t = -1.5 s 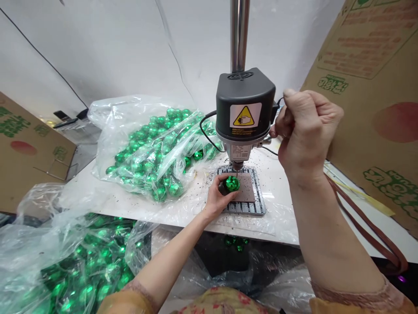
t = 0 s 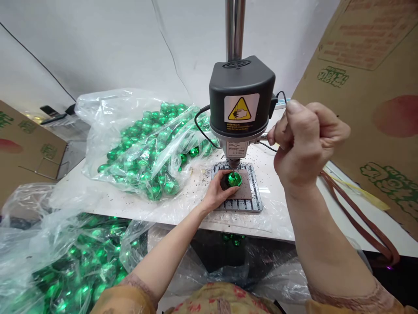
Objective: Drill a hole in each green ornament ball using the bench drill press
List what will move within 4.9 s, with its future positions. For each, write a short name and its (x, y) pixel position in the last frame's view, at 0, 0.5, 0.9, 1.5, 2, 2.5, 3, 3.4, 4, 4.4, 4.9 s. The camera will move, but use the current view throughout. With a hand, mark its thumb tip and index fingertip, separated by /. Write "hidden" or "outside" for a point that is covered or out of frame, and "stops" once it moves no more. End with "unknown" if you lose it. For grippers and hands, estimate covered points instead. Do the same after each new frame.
green ornament ball: (234, 180) (235, 179) (235, 180) (232, 180) (231, 239) hidden hidden hidden hidden hidden hidden
green ornament ball: hidden hidden hidden hidden hidden hidden (194, 149) (214, 169) (226, 174) (230, 175) (233, 180)
left hand: (240, 187)/(232, 173) (240, 187)/(232, 173) (240, 187)/(232, 173) (237, 186)/(229, 174) (237, 259)/(244, 250) (194, 156)/(200, 150) (199, 153)/(197, 149) (210, 162)/(212, 160) (231, 177)/(225, 166) (235, 180)/(229, 169) (238, 187)/(232, 171)
right hand: (288, 102)/(292, 142) (284, 139)/(294, 168) (276, 154)/(294, 176) (289, 104)/(291, 143) (293, 101)/(292, 140) (292, 102)/(289, 138) (295, 102)/(291, 140) (296, 101)/(294, 139) (296, 102)/(295, 140) (295, 100)/(295, 140) (292, 104)/(294, 142)

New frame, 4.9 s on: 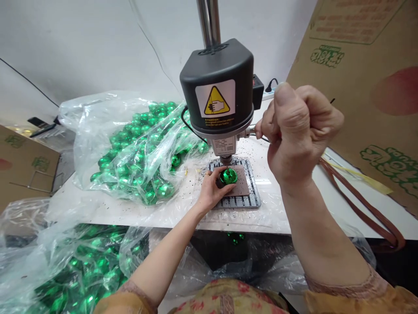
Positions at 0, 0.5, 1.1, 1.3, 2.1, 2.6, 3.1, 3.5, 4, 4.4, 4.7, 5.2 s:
green ornament ball: (229, 177) (229, 177) (230, 177) (230, 177) (244, 252) hidden hidden hidden hidden hidden hidden hidden
green ornament ball: hidden hidden hidden hidden hidden hidden (201, 168) (221, 173) (228, 176) stops
left hand: (234, 184)/(227, 168) (235, 184)/(227, 169) (234, 185)/(227, 169) (234, 184)/(226, 168) (245, 264)/(252, 254) (180, 161)/(184, 161) (203, 173)/(198, 161) (224, 177)/(221, 164) (234, 182)/(227, 169) (237, 184)/(228, 169) stops
right hand: (275, 90)/(283, 134) (273, 124)/(286, 160) (266, 149)/(286, 171) (266, 155)/(283, 175) (275, 98)/(289, 141) (275, 102)/(281, 144) (274, 102)/(288, 143) (276, 101)/(283, 139) (276, 99)/(287, 141) (277, 112)/(287, 150) (271, 126)/(284, 161) (267, 146)/(284, 171)

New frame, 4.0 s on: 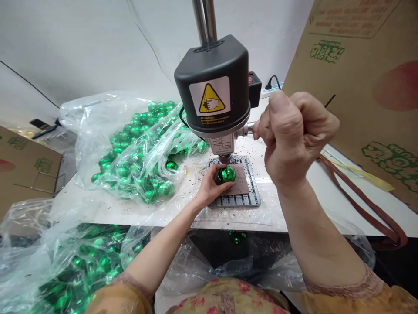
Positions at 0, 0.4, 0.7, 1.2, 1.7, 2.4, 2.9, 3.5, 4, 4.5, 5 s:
green ornament ball: (172, 166) (172, 166) (172, 166) (172, 166) (172, 166) (172, 166) (172, 165) (215, 172) (225, 174) (229, 176) (228, 176)
left hand: (233, 181)/(226, 168) (237, 182)/(227, 167) (236, 183)/(227, 168) (237, 183)/(227, 168) (236, 182)/(227, 168) (226, 227)/(227, 216) (175, 169)/(178, 163) (216, 171)/(213, 162) (229, 179)/(224, 166) (235, 181)/(228, 166) (235, 181)/(228, 167)
right hand: (271, 96)/(284, 139) (272, 110)/(285, 148) (267, 124)/(282, 159) (264, 144)/(282, 169) (267, 124)/(285, 159) (274, 96)/(281, 141) (272, 98)/(282, 141) (272, 99)/(279, 138) (272, 99)/(280, 139) (264, 120)/(267, 145) (267, 134)/(283, 164)

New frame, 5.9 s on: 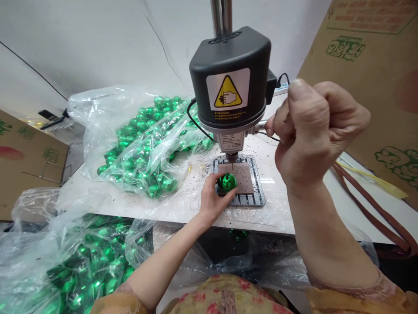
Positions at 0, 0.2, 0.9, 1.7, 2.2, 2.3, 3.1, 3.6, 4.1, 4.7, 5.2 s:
green ornament ball: (228, 182) (243, 243) hidden hidden hidden hidden hidden hidden hidden hidden hidden
green ornament ball: hidden hidden hidden (195, 159) (217, 168) (219, 168) (229, 170) (229, 169) (233, 174) stops
left hand: (236, 190)/(227, 176) (246, 252)/(248, 238) (178, 159)/(182, 156) (195, 156)/(197, 149) (216, 160)/(217, 156) (221, 164)/(220, 157) (236, 175)/(230, 161) (235, 174)/(229, 161) (239, 182)/(232, 165) stops
right hand: (292, 85)/(300, 134) (295, 83)/(302, 134) (297, 87)/(294, 137) (297, 92)/(293, 140) (298, 91)/(295, 136) (298, 90)/(294, 136) (296, 94)/(297, 139) (300, 74)/(300, 131) (295, 80)/(300, 134) (291, 118)/(296, 159) (282, 134)/(293, 165)

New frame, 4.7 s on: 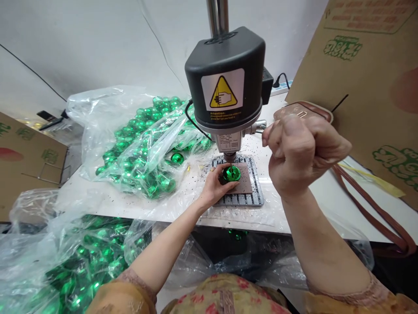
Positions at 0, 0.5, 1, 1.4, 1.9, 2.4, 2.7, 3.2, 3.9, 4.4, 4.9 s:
green ornament ball: (232, 174) (232, 175) (232, 175) (230, 174) (239, 243) hidden hidden hidden hidden hidden hidden
green ornament ball: (177, 159) (177, 159) (177, 159) (177, 159) (177, 159) (176, 159) (179, 157) (178, 157) (224, 169) (232, 172) (234, 174)
drill press feed lever: (261, 129) (262, 129) (264, 130) (261, 127) (261, 129) (260, 129) (260, 129) (263, 128) (266, 127) stops
left hand: (238, 182)/(231, 166) (238, 182)/(230, 166) (238, 182)/(231, 166) (237, 179)/(229, 165) (236, 260)/(248, 252) (179, 160)/(181, 152) (182, 160)/(183, 152) (183, 159)/(179, 151) (223, 168)/(217, 162) (234, 177)/(226, 165) (238, 179)/(229, 167)
right hand: (287, 118)/(292, 160) (279, 135)/(290, 166) (270, 151)/(289, 174) (282, 98)/(289, 144) (290, 83)/(296, 131) (291, 86)/(290, 135) (289, 87)/(292, 135) (288, 89)/(292, 138) (291, 90)/(293, 140) (289, 90)/(296, 141) (287, 92)/(295, 140)

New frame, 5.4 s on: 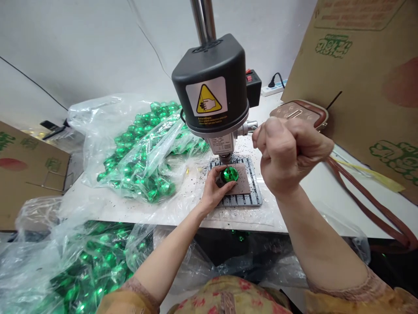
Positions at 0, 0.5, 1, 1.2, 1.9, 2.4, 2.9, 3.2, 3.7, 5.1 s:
clear plastic bag of green balls: (138, 147) (138, 147) (138, 147) (138, 147) (138, 147) (138, 147) (146, 147) (138, 131) (143, 151) (145, 153)
left hand: (236, 181)/(227, 168) (236, 181)/(227, 168) (236, 181)/(227, 168) (234, 180)/(224, 169) (221, 230)/(227, 226) (119, 170)/(86, 170) (102, 140)/(102, 152) (52, 107)/(61, 106) (79, 142)/(54, 135) (185, 157)/(186, 146)
right hand: (270, 121)/(281, 158) (265, 138)/(280, 166) (263, 146)/(277, 173) (266, 93)/(276, 140) (271, 81)/(279, 128) (273, 84)/(277, 133) (272, 84)/(279, 133) (273, 83)/(281, 133) (271, 83)/(275, 135) (271, 89)/(273, 138)

